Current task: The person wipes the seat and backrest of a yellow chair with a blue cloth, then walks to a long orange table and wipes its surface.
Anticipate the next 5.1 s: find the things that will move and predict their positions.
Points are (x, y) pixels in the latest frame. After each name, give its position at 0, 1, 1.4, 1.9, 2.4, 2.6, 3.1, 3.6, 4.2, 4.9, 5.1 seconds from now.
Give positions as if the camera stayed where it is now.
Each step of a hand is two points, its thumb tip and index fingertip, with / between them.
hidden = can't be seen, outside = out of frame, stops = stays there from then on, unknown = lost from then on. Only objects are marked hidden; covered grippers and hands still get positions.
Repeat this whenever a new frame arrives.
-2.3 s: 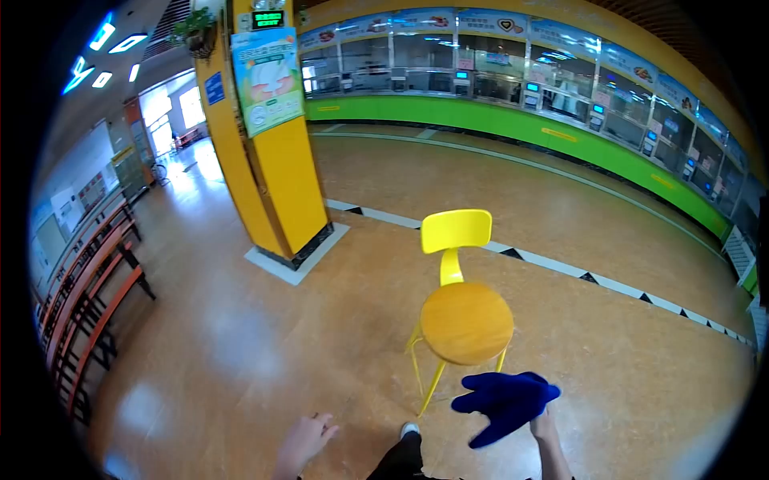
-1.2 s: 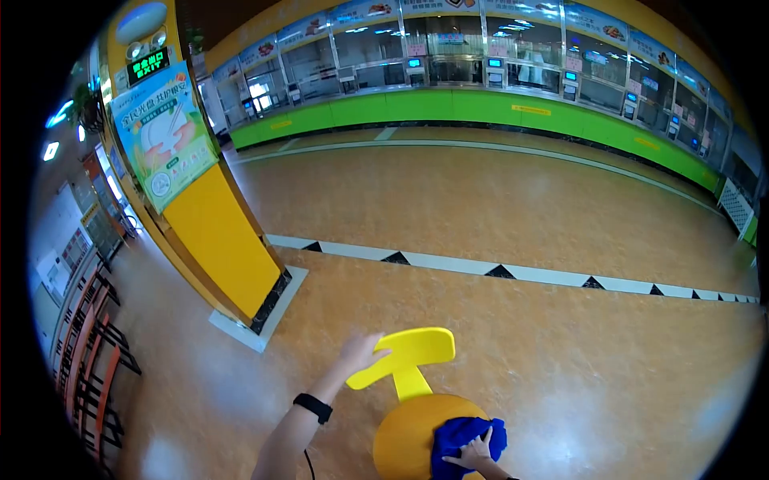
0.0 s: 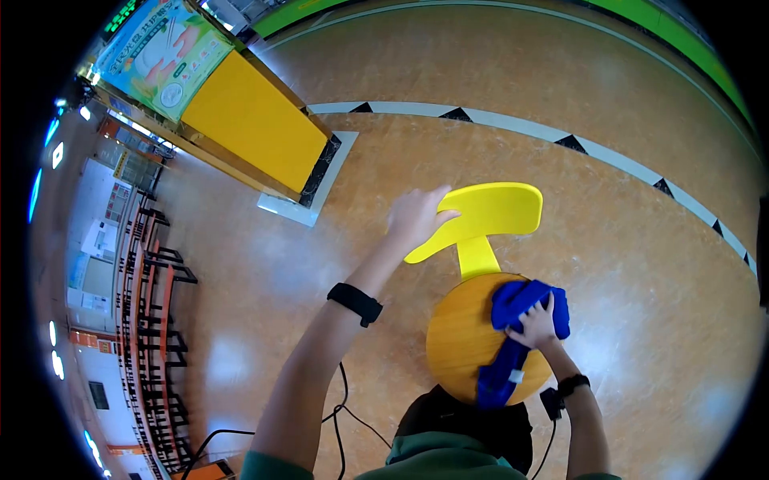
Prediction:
blue cloth: (519, 326) (476, 330) (477, 325) hidden hidden hidden outside (499, 2) outside (502, 29) (518, 34)
yellow chair with round wooden seat: (483, 330) (492, 333) (494, 323) hidden hidden hidden (505, 293) stops
left hand: (456, 216)/(444, 195) (463, 222)/(451, 201) (442, 224)/(445, 209) unknown
right hand: (508, 330)/(511, 309) (432, 367)/(435, 354) (434, 357)/(446, 349) unknown

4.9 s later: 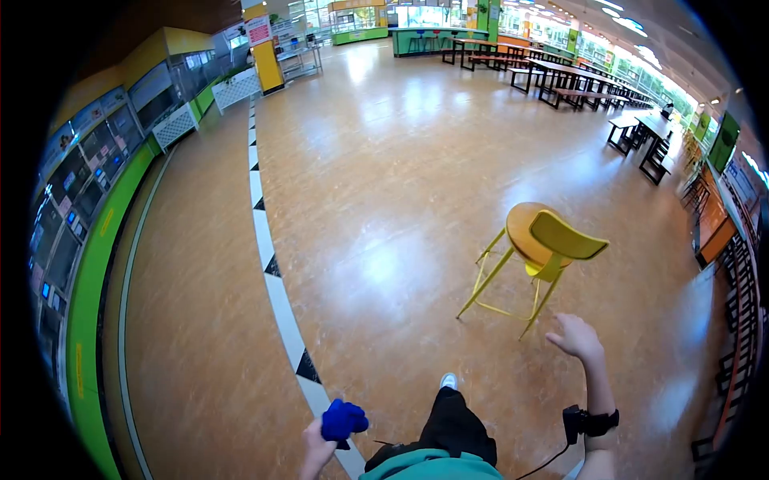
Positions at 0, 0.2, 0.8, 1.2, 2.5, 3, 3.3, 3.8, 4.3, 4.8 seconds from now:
blue cloth: (342, 421) (359, 381) (393, 336) (390, 341) (379, 438) (463, 381) (540, 426) (518, 428) (517, 400) (496, 420)
yellow chair with round wooden seat: (532, 244) (532, 244) (544, 254) (534, 299) (515, 424) (531, 416) (531, 416) (521, 400) (512, 396) (519, 390)
left hand: (344, 430)/(340, 417) (362, 384)/(349, 363) (392, 339)/(379, 321) (391, 347)/(387, 329) (372, 437)/(375, 413) (456, 413)/(464, 395) (493, 462)/(524, 438) (436, 449)/(451, 443) (431, 451)/(435, 446) (433, 450)/(436, 446)
right hand: (547, 338)/(556, 316) (578, 268)/(583, 239) (569, 295)/(572, 286) (533, 393)/(529, 380) outside (517, 475)/(541, 443) (541, 430)/(553, 407) (498, 457)/(505, 427) (515, 393)/(533, 368) (495, 436)/(483, 415)

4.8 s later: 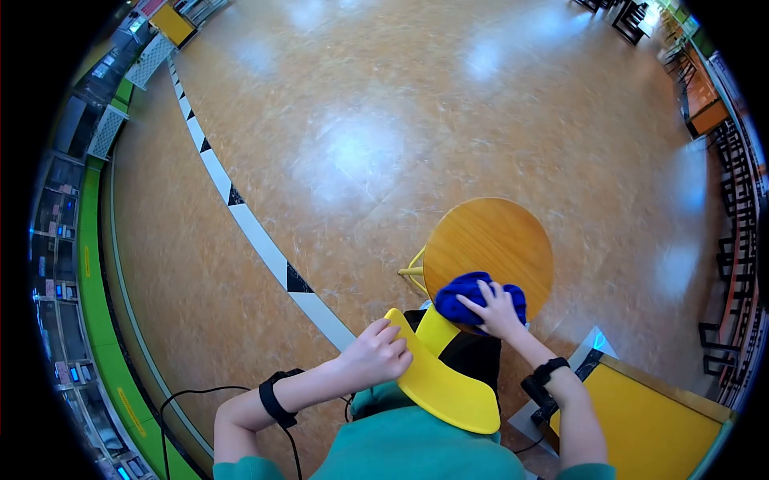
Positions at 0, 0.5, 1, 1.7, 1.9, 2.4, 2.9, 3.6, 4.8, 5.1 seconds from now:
blue cloth: (478, 300) (519, 237) (413, 307) (463, 358) (417, 347) (472, 366) (419, 356) (502, 375) (647, 422) (691, 341)
yellow chair with round wooden seat: (485, 266) (478, 275) (487, 283) (488, 282) (486, 283) (484, 275) (486, 274) (490, 268) (451, 252) (451, 252)
left hand: (391, 359)/(392, 355) (393, 359)/(390, 357) (407, 344)/(446, 335) (404, 346)/(434, 332) (405, 349)/(434, 332) (395, 347)/(416, 339) (405, 356)/(432, 339) (440, 423)/(468, 400) (633, 426)/(646, 407) (674, 350)/(680, 339)
right hand: (482, 318)/(460, 296) (513, 253)/(512, 215) (429, 328)/(407, 294) (449, 372)/(437, 348) (424, 382)/(404, 355) (475, 394)/(468, 379) (424, 399)/(411, 382) (511, 423)/(516, 410) (657, 424)/(659, 411) (701, 356)/(703, 346)

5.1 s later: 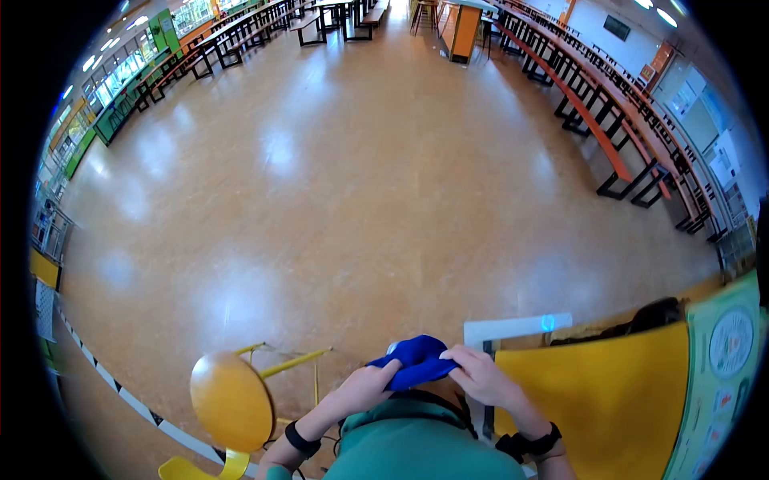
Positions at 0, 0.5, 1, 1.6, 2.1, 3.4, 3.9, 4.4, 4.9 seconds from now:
blue cloth: (415, 362) (453, 211) (419, 107) (405, 52) (375, 25) (328, 13) (322, 7) (333, 2) outside
left hand: (397, 389)/(402, 369) (422, 225)/(424, 213) (401, 121)/(399, 118) (385, 60)/(386, 58) (350, 34)/(353, 32) (310, 18)/(309, 17) (307, 10)/(307, 11) (322, 3)/(323, 4) outside
right hand: (448, 370)/(441, 356) (480, 194)/(474, 187) (449, 105)/(439, 99) (432, 47)/(431, 44) (395, 19)/(393, 17) (341, 9)/(341, 9) (335, 5)/(336, 5) (347, 2)/(347, 2) outside

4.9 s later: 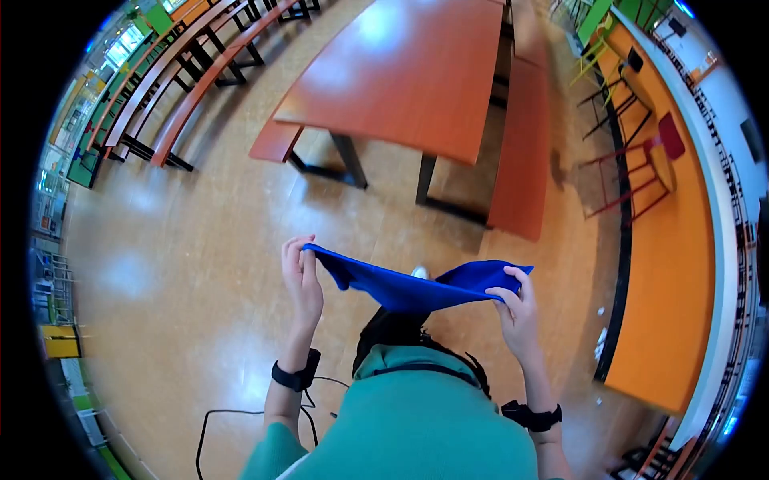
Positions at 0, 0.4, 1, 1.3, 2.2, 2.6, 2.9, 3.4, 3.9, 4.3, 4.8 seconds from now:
blue cloth: (415, 287) (457, 75) (438, 102) (433, 78) (430, 97) (440, 126) (451, 127) (418, 116) (385, 103) (381, 101) (379, 110)
left hand: (307, 248)/(310, 238) (399, 52)/(389, 33) (435, 101)/(433, 86) (426, 73)/(419, 59) (435, 99)/(426, 84) (444, 137)/(422, 126) (420, 145)/(400, 158) (366, 130)/(364, 146) (333, 116)/(333, 130) (327, 108)/(328, 123) (343, 128)/(349, 138)
right hand: (498, 300)/(494, 292) (517, 56)/(522, 40) (449, 91)/(446, 75) (434, 64)/(429, 52) (446, 96)/(443, 81) (456, 130)/(448, 112) (434, 140)/(421, 121) (383, 123)/(368, 109) (349, 109)/(338, 100) (342, 103)/(333, 96) (357, 119)/(342, 111)

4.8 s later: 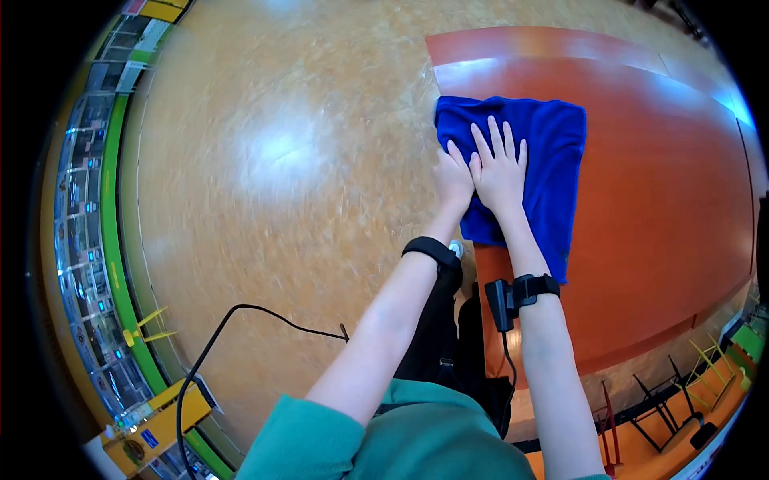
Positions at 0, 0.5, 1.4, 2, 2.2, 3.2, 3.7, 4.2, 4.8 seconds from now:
blue cloth: (514, 178) (460, 179) (296, 362) (328, 411) (304, 406) (286, 452) (289, 476) outside outside
left hand: (453, 143)/(453, 156) (411, 191)/(426, 199) (312, 380)/(308, 377) (321, 418)/(323, 414) (313, 416)/(318, 413) (286, 461)/(293, 460) outside/(294, 479) outside outside
right hand: (476, 156)/(475, 126) (416, 186)/(401, 161) (301, 343)/(304, 334) (305, 399)/(309, 394) (290, 404)/(298, 399) (279, 445)/(280, 440) (282, 472)/(281, 469) outside outside

